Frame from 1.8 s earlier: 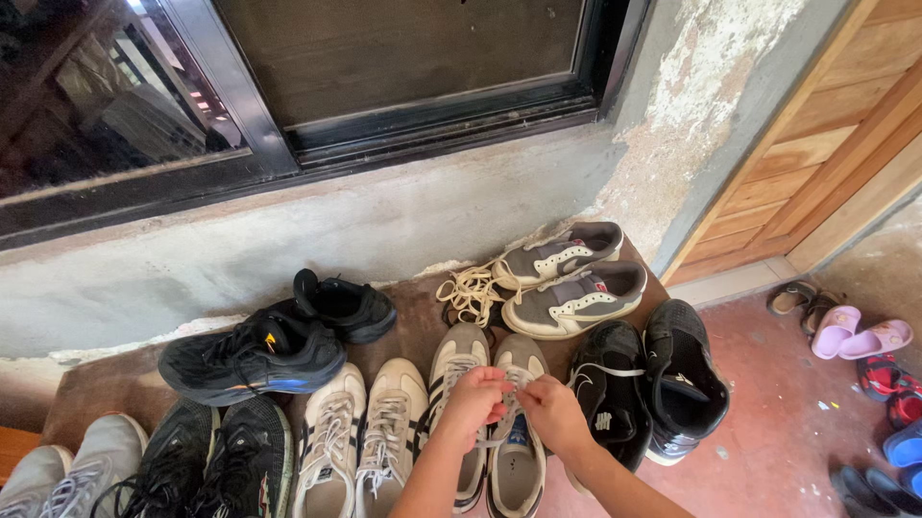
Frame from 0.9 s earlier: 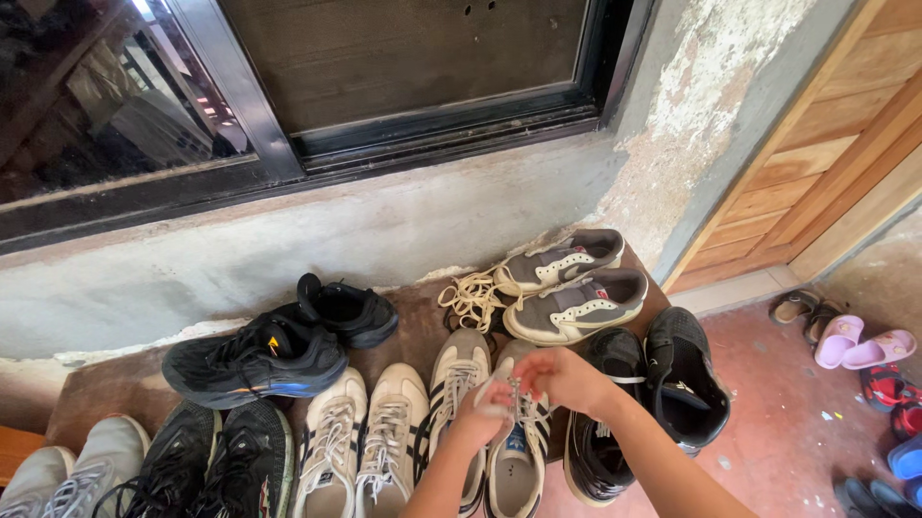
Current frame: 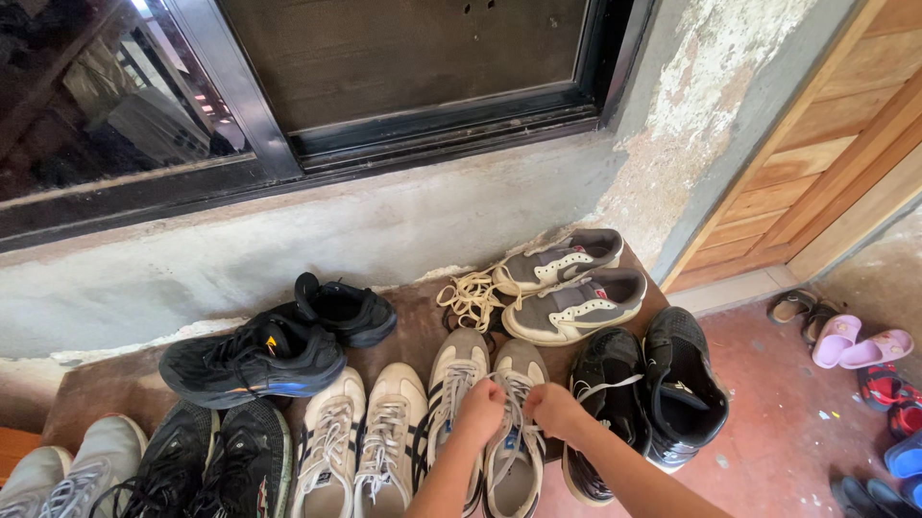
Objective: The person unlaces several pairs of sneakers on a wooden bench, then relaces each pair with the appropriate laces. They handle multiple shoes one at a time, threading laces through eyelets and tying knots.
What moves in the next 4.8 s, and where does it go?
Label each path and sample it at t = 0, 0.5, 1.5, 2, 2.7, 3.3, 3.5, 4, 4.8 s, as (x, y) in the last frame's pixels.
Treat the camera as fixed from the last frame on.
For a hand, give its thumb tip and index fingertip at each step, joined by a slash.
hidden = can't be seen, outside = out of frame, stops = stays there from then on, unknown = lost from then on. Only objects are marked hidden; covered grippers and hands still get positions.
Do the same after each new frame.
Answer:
greyish-white shoelace: (514, 406) (515, 410) (527, 406) (523, 398) (515, 398) (525, 409) (524, 406) (523, 399) (538, 401)
left hand: (501, 393)/(500, 393) (512, 429)/(511, 401) (502, 385)/(503, 390) (507, 428)/(501, 422) (511, 371)/(488, 385) (518, 421)/(519, 403) (511, 418)/(514, 399) (521, 371)/(520, 383) (521, 397)/(531, 391)
right hand: (527, 414)/(524, 417) (525, 412)/(524, 415) (597, 338)/(589, 332) (538, 372)/(533, 383) (527, 407)/(523, 400) (523, 392)/(523, 407) (517, 381)/(524, 396) (530, 373)/(520, 359) (558, 349)/(547, 355)

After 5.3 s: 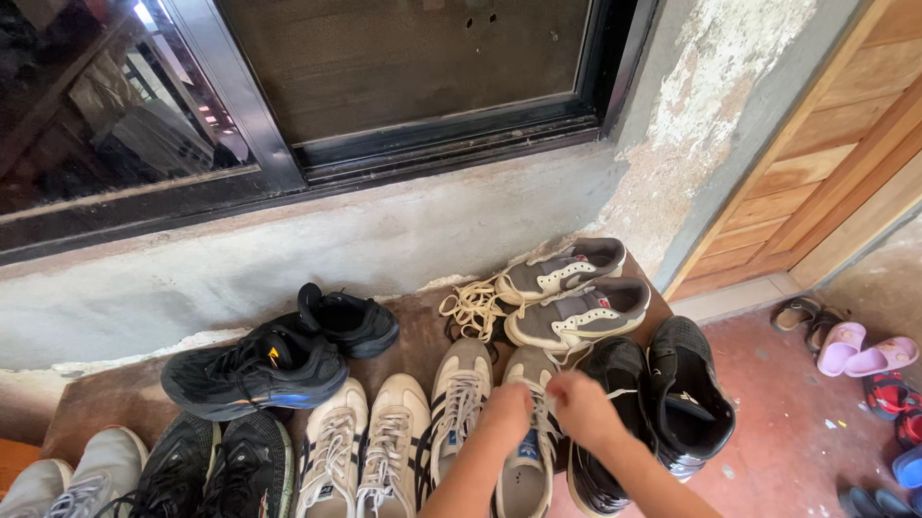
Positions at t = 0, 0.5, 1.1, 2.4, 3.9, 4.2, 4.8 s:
white striped sneaker with grey toe and blue tongue label: (527, 442) (527, 442) (527, 442) (527, 442) (533, 399) (533, 393) (536, 392)
greyish-white shoelace: (542, 403) (530, 396) (534, 400) (525, 399) (535, 386) (539, 379) (529, 384)
left hand: (524, 403)/(527, 401) (511, 412)/(521, 400) (534, 371)/(529, 363) (501, 369)/(498, 367) (511, 384)/(514, 389) (507, 382)/(509, 387) (476, 388)/(467, 388)
right hand: (565, 396)/(549, 388) (534, 406)/(531, 405) (540, 417)/(536, 412) (550, 411)/(543, 408) (560, 357)/(562, 381) (583, 338)/(582, 352) (640, 309)/(634, 326)

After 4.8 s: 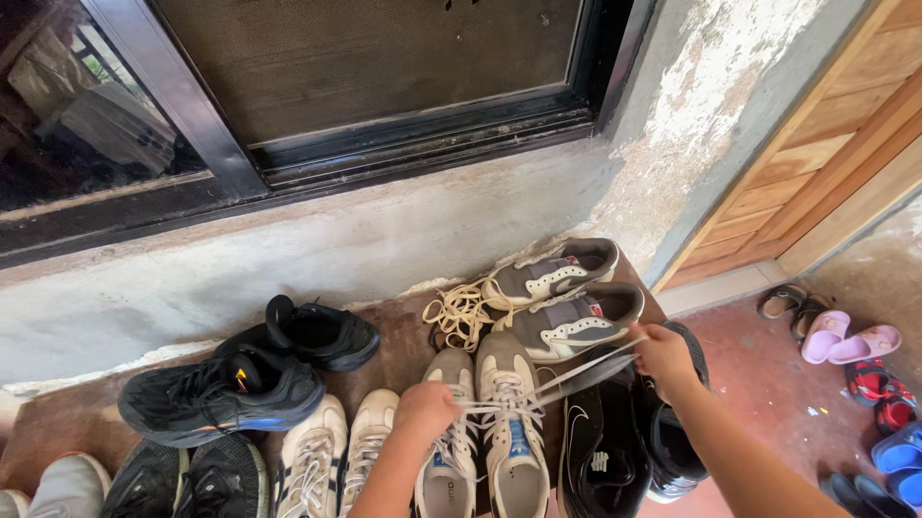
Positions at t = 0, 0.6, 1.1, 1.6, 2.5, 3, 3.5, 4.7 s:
greyish-white shoelace: (514, 404) (529, 407) (527, 398) (513, 398) (518, 413) (513, 410) (517, 412) (528, 420)
left hand: (458, 410)/(448, 409) (454, 402)/(445, 401) (396, 357)/(397, 345) (416, 369)/(416, 365) (494, 395)/(498, 389) (511, 422)/(502, 411) (515, 432)/(503, 417) (526, 410)/(510, 416)
right hand: (630, 323)/(624, 340) (594, 339)/(602, 344) (652, 321)/(640, 337) (600, 362)/(606, 342) (536, 416)/(543, 417) (519, 426)/(523, 427) (528, 417)/(527, 423) (509, 379)/(509, 386)

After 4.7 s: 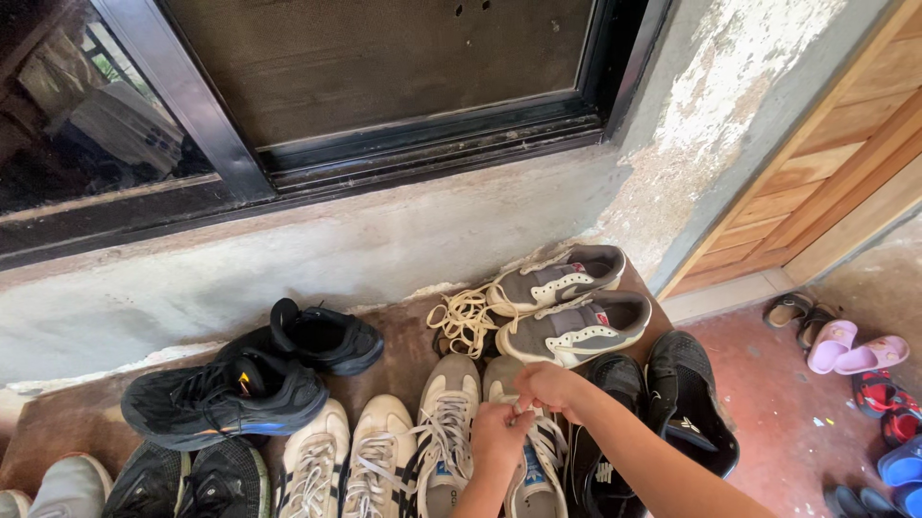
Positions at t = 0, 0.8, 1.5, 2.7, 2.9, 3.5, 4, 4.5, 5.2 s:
greyish-white shoelace: (534, 426) (531, 402) (536, 400) (534, 405) (528, 405) (531, 393) (525, 400) (528, 393) (521, 403)
left hand: (532, 415)/(516, 421) (538, 410)/(537, 411) (543, 357)/(545, 355) (528, 403)/(521, 392) (523, 390)/(513, 383) (526, 391)/(523, 393) (516, 416)/(521, 415) (542, 322)/(545, 329) (512, 401)/(481, 405)
right hand: (516, 383)/(515, 390) (547, 331)/(540, 343) (545, 390)/(535, 387) (528, 427)/(530, 421) (521, 422)/(518, 428) (512, 440)/(516, 433) (536, 354)/(529, 363) (536, 403)/(538, 392) (553, 423)/(548, 416)

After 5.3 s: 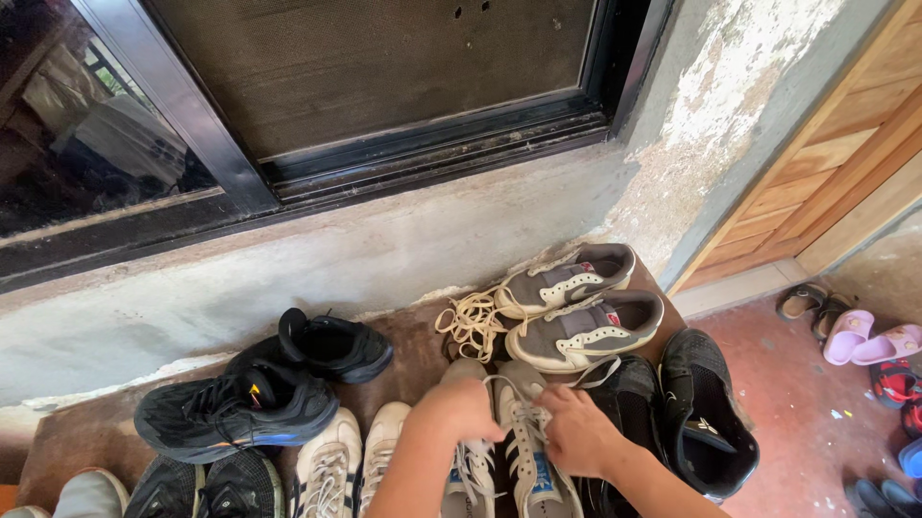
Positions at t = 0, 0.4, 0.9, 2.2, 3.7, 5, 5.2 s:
greyish-white shoelace: (521, 411) (532, 418) (527, 423) (545, 401) (537, 419) (516, 400) (525, 379)
left hand: (497, 440)/(476, 423) (517, 417)/(524, 399) (522, 439)/(515, 438) (526, 383)/(533, 388) (525, 430)/(516, 428) (507, 358)/(516, 361) (512, 337)/(522, 337)
right hand: (550, 447)/(558, 446) (542, 422)/(541, 418) (538, 422)/(540, 420) (545, 411)/(547, 412) (551, 451)/(542, 439) (521, 431)/(509, 420) (516, 402)/(510, 406)

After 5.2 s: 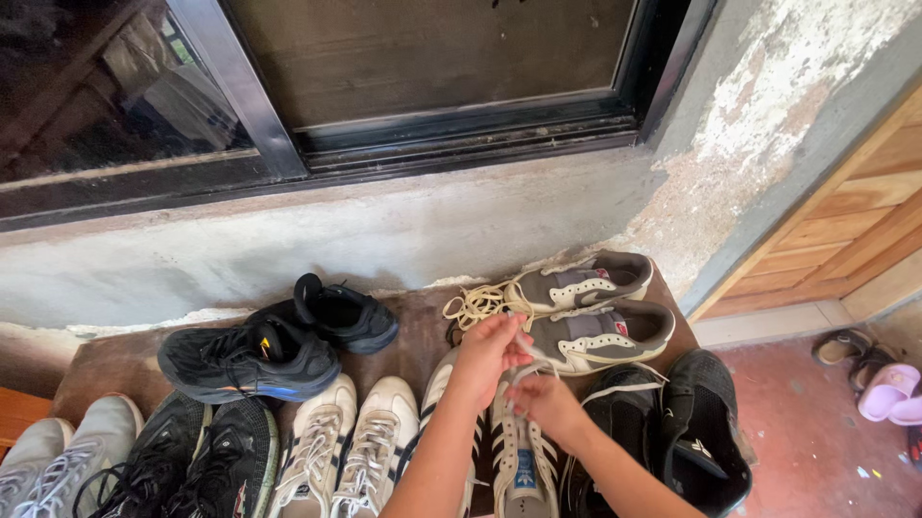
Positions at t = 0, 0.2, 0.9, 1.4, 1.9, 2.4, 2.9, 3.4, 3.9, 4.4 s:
greyish-white shoelace: (521, 371) (524, 358) (478, 380) (502, 387) (546, 336) (511, 332) (525, 363) (479, 297) (444, 313) (438, 324)
left hand: (512, 327)/(523, 329) (532, 399)/(542, 384) (331, 342)/(328, 324) (498, 391)/(498, 374) (538, 419)/(504, 381) (504, 294)/(513, 304) (499, 357)/(499, 344) (482, 372)/(471, 355) (437, 402)/(433, 390) (448, 459)/(450, 433)
right hand: (511, 393)/(505, 396) (536, 327)/(530, 334) (524, 413)/(523, 404) (526, 414)/(523, 411) (567, 200)/(565, 209) (528, 393)/(509, 357) (536, 317)/(525, 317) (483, 251)/(471, 250) (465, 347)/(451, 338) (475, 396)/(461, 384)

